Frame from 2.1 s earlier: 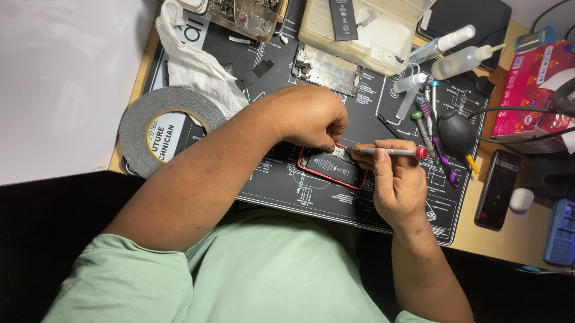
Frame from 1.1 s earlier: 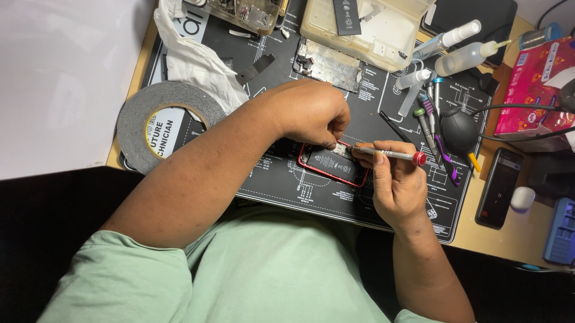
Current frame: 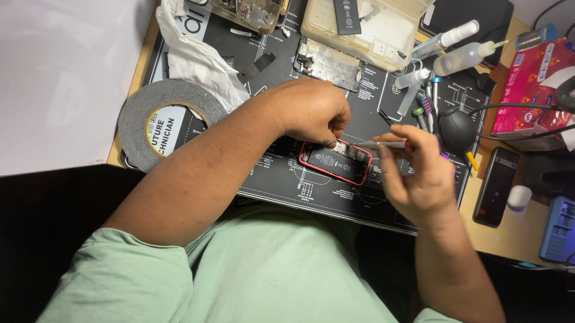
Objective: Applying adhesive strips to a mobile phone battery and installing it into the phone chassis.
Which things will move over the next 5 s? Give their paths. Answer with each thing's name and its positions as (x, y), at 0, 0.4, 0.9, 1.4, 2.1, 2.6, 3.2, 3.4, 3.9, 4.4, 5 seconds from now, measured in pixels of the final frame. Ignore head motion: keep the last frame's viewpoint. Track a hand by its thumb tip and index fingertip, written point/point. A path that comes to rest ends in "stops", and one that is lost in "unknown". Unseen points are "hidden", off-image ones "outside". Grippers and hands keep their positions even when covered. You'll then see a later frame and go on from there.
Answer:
silver screwdriver with red cap: (382, 144) (368, 143) (362, 144) (361, 145) (377, 143) (364, 144) (372, 145) (415, 134) (390, 153) (396, 153) (396, 156)
open red phone chassis: (335, 162) (334, 161) (335, 162) (335, 163) (334, 162) (334, 162) (335, 161) (335, 162) (342, 158) (352, 160) (352, 160)
black phone battery: (332, 163) (332, 163) (332, 163) (332, 163) (332, 163) (332, 163) (332, 163) (332, 163) (344, 162) stops
left hand: (332, 144)/(332, 141) (329, 143)/(329, 141) (328, 142)/(329, 141) (329, 144)/(329, 141) (328, 144)/(329, 142) (329, 144)/(328, 141) (329, 145)/(330, 141) (329, 143)/(331, 141) (357, 128)/(356, 122) (359, 110)/(382, 109) unknown
right hand: (385, 149)/(398, 126) (377, 136)/(413, 151) (374, 142)/(405, 146) (371, 143)/(400, 148) (367, 148)/(389, 140) (372, 139)/(396, 145) (377, 148)/(386, 148) (425, 144)/(427, 134) (395, 161)/(394, 155) (399, 161)/(404, 152) (399, 162)/(405, 154)

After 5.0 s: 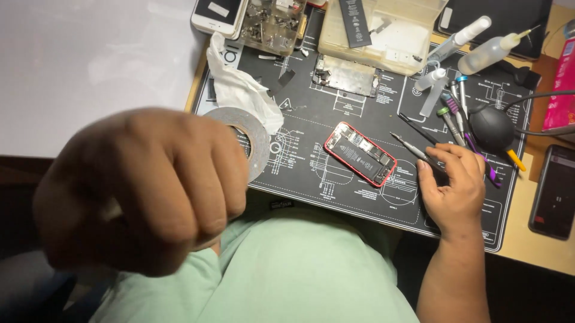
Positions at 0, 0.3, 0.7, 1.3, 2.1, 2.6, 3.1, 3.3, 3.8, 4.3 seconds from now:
black phone battery: (358, 157) (358, 157) (357, 155) (353, 158) (364, 167) stops
black tweezers: (420, 131) (420, 131) (420, 131) (420, 131) (423, 133) (443, 136) (457, 151) (440, 176) (450, 179) (424, 183)
left hand: (170, 252)/(133, 248) (243, 200)/(245, 167) (236, 201)/(237, 158) (339, 151)/(352, 139) (339, 173)/(366, 136) (340, 180)/(315, 101) (333, 149)/(315, 87) (330, 140)/(317, 85) (344, 181)/(351, 140) (344, 177)/(352, 140)
right hand: (422, 161)/(429, 153) (412, 165)/(412, 160) (367, 176)/(371, 160) (369, 174)/(371, 163) (442, 152)/(442, 140) (451, 149)/(454, 138) (450, 176)/(440, 162) (428, 181)/(433, 168) (434, 167)/(429, 162) (397, 182)/(391, 176)

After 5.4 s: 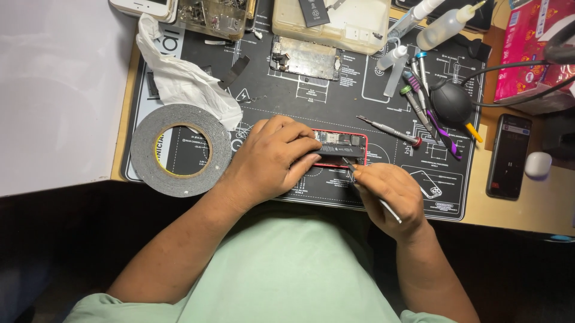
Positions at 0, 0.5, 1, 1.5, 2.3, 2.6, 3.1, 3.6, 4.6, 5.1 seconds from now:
black phone battery: (336, 151) (334, 138) stops
black tweezers: (375, 193) (402, 186) (432, 154) (420, 140) stops
roll of black adhesive tape: (181, 151) (181, 151) (183, 149) (194, 163) (274, 165) (275, 158) (273, 156) (275, 151) (260, 146) (292, 151)
left hand: (317, 157)/(317, 148) (315, 133)/(315, 115) (226, 196)/(221, 159) (221, 213)/(222, 175) (297, 199)/(297, 180) (300, 202)/(288, 162) (295, 203)/(287, 151) (295, 214)/(284, 138) (304, 191)/(285, 130) (300, 175)/(312, 174)
right hand: (358, 182)/(352, 175) (387, 174)/(384, 168) (415, 159)/(423, 135) (410, 150)/(412, 136) (321, 190)/(324, 170) (321, 193)/(319, 167) (310, 190)/(305, 167) (297, 190)/(294, 188) (299, 206)/(302, 202) (334, 188)/(333, 182)

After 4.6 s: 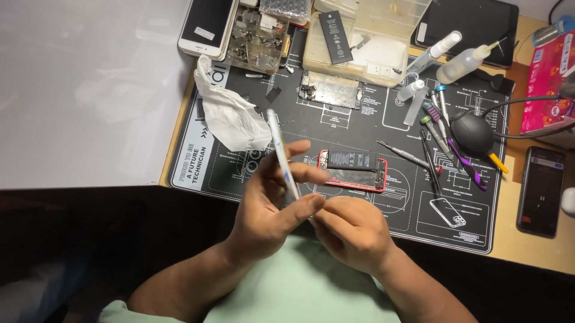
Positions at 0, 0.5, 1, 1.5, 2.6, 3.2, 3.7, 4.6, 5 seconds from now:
roll of black adhesive tape: (284, 161) (312, 168) (306, 167) (314, 172) (309, 172) (311, 169) (310, 167) (313, 166) (321, 168)
left hand: (319, 201)/(306, 148) (318, 189)/(329, 189) (338, 216)/(336, 169) (327, 214)/(328, 148) (306, 159)/(328, 148) (332, 220)/(342, 154) (347, 205)/(343, 184) (353, 206)/(343, 189) (317, 187)/(328, 196)
right hand: (316, 219)/(318, 215) (348, 202)/(348, 197) (338, 221)/(337, 209) (343, 207)/(341, 195) (335, 211)/(340, 209) (345, 206)/(346, 199) (352, 213)/(359, 201) (364, 213)/(365, 197) (355, 200)/(357, 197)

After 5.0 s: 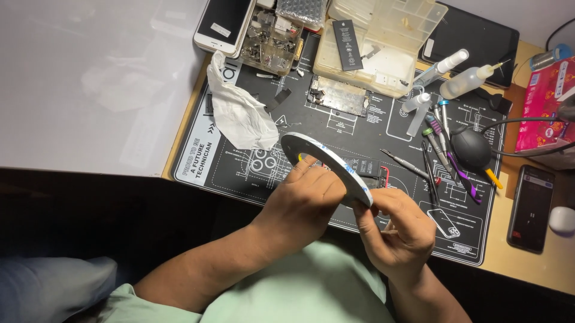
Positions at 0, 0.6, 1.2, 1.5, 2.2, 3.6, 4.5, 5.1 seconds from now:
roll of black adhesive tape: (327, 170) (357, 187) (344, 201) (348, 199) (346, 216) (356, 221) (356, 218) (363, 215)
left hand: (321, 189)/(332, 199) (325, 193)/(331, 180) (340, 211)/(344, 195) (335, 204)/(340, 195) (329, 211)/(345, 207) (354, 216)/(350, 215) (350, 218)/(360, 216) (346, 207)/(364, 210)
right hand: (360, 204)/(362, 201) (387, 200)/(381, 188) (390, 206)/(386, 197) (392, 203)/(387, 196) (373, 229)/(354, 211) (385, 241)/(363, 211) (387, 236)/(364, 209) (400, 240)/(374, 211)

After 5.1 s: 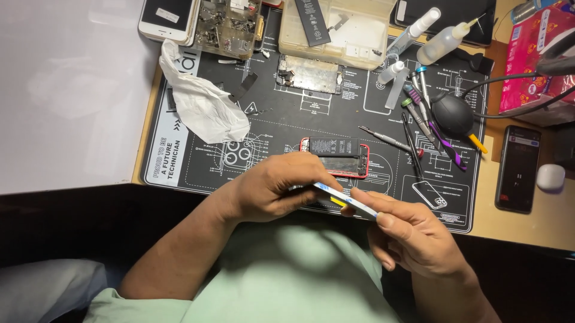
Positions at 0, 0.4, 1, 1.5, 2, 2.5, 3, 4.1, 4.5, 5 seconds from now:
roll of black adhesive tape: (341, 199) (339, 200) (336, 196) (338, 197) (316, 179) (303, 164) (308, 197) (271, 164) (273, 159) (273, 157)
left hand: (320, 194)/(340, 194) (327, 200)/(340, 198) (326, 200)/(338, 192) (333, 202)/(344, 190) (316, 227)/(342, 204) (319, 198)/(322, 191) (301, 216)/(318, 195) (305, 189)/(294, 175) (310, 181)/(298, 183) (305, 175)/(296, 179)
right hand: (382, 220)/(355, 193) (372, 215)/(349, 192) (383, 210)/(377, 188) (376, 205)/(373, 200) (411, 185)/(404, 175) (343, 191)/(344, 177) (338, 206)/(336, 197) (336, 179)/(338, 177) (335, 182)/(347, 154) (306, 176)/(315, 177)

